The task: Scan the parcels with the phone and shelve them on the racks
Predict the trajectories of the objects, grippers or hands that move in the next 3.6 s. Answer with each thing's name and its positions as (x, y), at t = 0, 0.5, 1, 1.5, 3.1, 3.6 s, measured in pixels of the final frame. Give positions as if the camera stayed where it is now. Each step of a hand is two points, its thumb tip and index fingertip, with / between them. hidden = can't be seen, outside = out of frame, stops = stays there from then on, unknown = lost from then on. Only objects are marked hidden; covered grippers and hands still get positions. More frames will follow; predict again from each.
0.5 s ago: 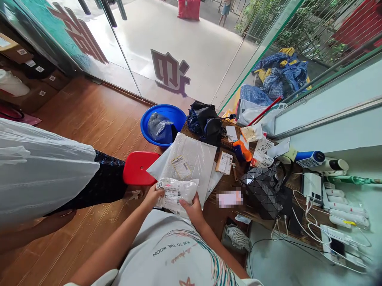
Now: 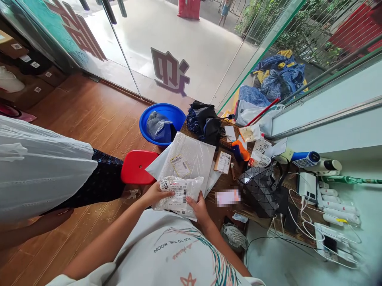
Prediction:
small white plastic parcel: (179, 195) (186, 191) (190, 180) (188, 177) (193, 165) (193, 165)
smartphone: (227, 198) (227, 198) (227, 198) (227, 198) (206, 202) (93, 274)
left hand: (174, 194)/(175, 188) (177, 189)/(179, 184) (182, 189)/(181, 177) (183, 186)/(179, 173) (204, 198)/(206, 192) outside
right hand: (187, 197)/(192, 187) (205, 191)/(204, 182) (204, 184)/(208, 174) (199, 190)/(203, 180) (205, 228)/(219, 206) outside

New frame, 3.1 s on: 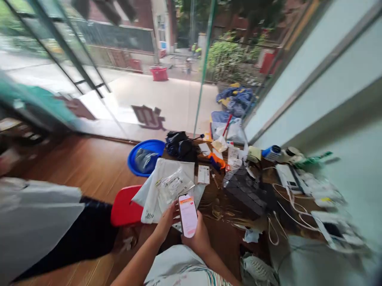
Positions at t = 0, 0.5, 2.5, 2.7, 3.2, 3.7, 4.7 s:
smartphone: (188, 215) outside hidden hidden hidden hidden hidden
left hand: (174, 204)/(181, 202) outside unknown
right hand: (185, 239)/(194, 212) outside unknown

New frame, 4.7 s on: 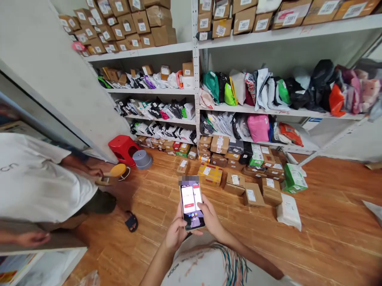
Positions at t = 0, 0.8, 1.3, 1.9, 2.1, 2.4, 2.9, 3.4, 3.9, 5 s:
smartphone: (192, 203) (182, 186) (181, 184) (183, 183) stops
left hand: (187, 223)/(184, 197) (176, 199)/(176, 182) (175, 197)/(175, 180) (179, 204)/(177, 180) (180, 203)/(177, 179) (178, 202)/(177, 179) (178, 198)/(179, 179) (177, 196)/(178, 177) stops
right hand: (198, 202)/(193, 198) (194, 196)/(193, 180) (193, 195)/(192, 179) (194, 194)/(193, 178) (195, 193)/(193, 178) (194, 188)/(194, 176) (188, 181)/(186, 178) (187, 191)/(187, 176) (190, 186)/(193, 171) (189, 196)/(184, 181)

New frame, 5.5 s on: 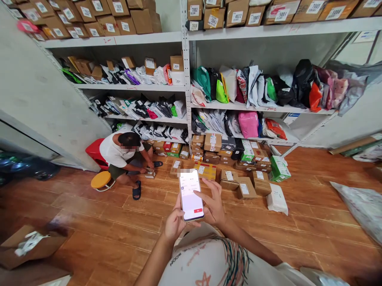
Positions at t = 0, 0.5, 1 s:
smartphone: (191, 195) (188, 196) (174, 184)
left hand: (185, 213)/(182, 188) (179, 211)/(183, 189) (166, 192)/(167, 177)
right hand: (205, 210)/(195, 192) (202, 201)/(201, 182) (177, 181)/(175, 177)

